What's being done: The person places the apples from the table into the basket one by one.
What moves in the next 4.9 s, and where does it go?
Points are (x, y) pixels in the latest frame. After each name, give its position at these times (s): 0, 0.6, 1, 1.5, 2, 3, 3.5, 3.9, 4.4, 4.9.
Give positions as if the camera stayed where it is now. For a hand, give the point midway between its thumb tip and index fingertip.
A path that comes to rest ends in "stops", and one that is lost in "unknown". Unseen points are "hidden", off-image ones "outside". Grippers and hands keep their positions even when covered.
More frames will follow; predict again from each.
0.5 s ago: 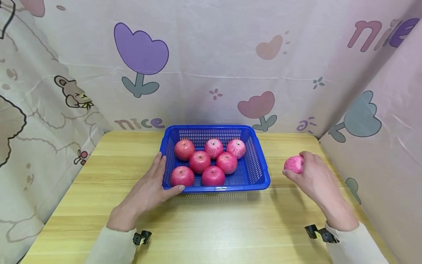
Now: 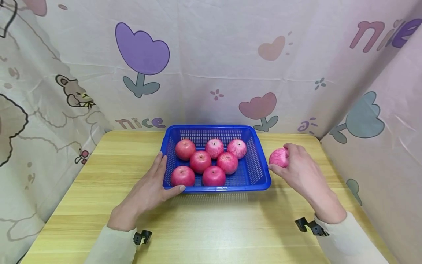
pink-red apple: (280, 160) (251, 160) (245, 166) (244, 170) (242, 174) stops
right hand: (275, 157) (245, 159) (238, 164) (235, 169) (233, 171) (236, 173) (235, 175) (235, 174) (238, 168) (251, 168)

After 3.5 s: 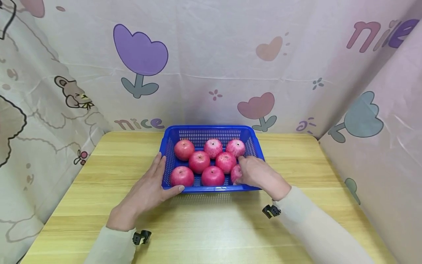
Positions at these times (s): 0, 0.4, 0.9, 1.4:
right hand: (234, 175) (233, 174) (237, 168) (250, 167)

